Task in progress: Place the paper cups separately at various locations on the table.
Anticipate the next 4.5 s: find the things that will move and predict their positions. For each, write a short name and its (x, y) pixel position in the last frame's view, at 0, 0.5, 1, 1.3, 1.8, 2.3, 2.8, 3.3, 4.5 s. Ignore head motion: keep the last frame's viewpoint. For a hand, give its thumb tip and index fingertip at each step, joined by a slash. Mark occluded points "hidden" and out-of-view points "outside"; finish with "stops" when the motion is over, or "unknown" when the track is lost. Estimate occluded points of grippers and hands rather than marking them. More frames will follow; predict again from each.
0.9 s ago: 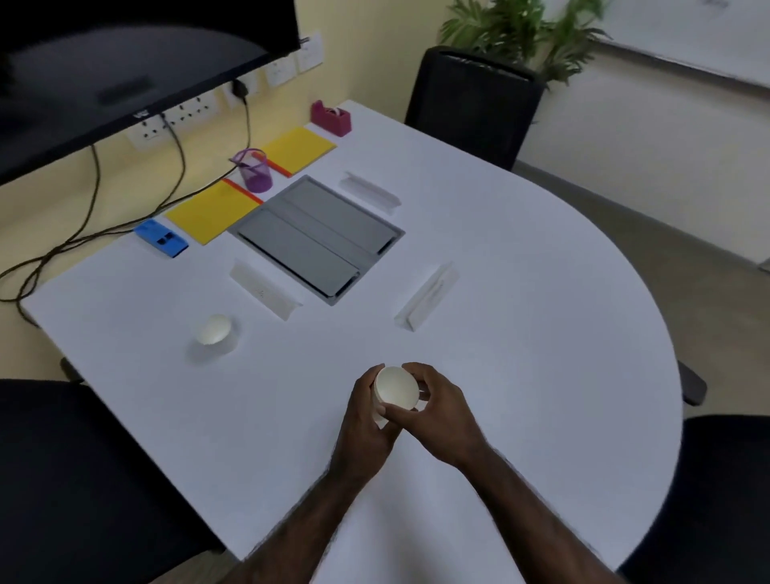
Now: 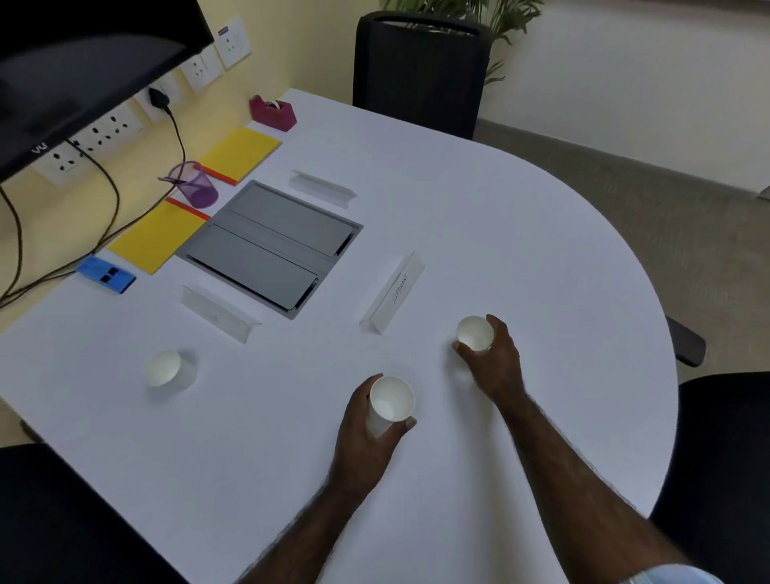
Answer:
white paper cup: (391, 402) (403, 447) outside outside outside outside outside outside outside
left hand: (412, 422)/(383, 382) (430, 475)/(398, 419) outside outside outside outside outside outside outside/(767, 96)
right hand: (455, 345)/(490, 318) (449, 429)/(492, 377) outside outside outside outside outside outside outside

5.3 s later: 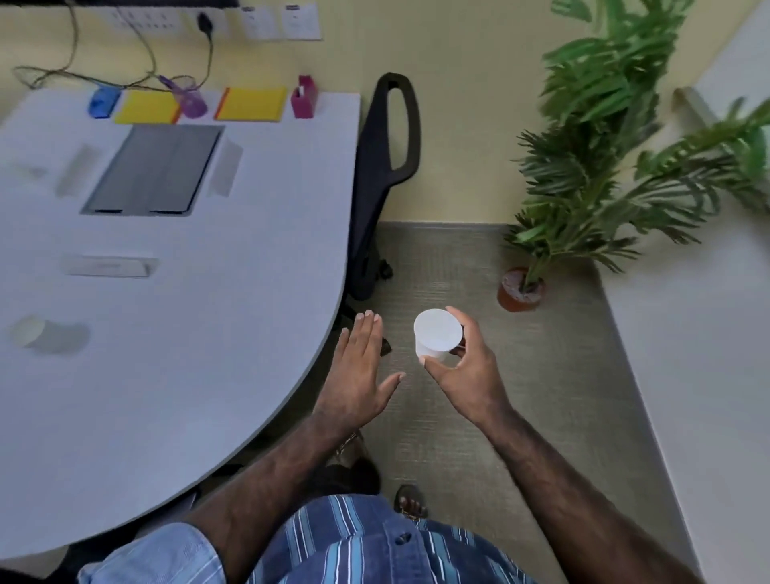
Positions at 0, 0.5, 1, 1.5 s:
white paper cup: (437, 334) (346, 234) (285, 163) (267, 148)
left hand: (402, 374)/(374, 319) (329, 280)/(301, 244) (274, 220)/(237, 199) (251, 203)/(211, 188)
right hand: (421, 359)/(446, 309) (334, 254)/(348, 211) (280, 182)/(286, 148) (266, 167)/(269, 139)

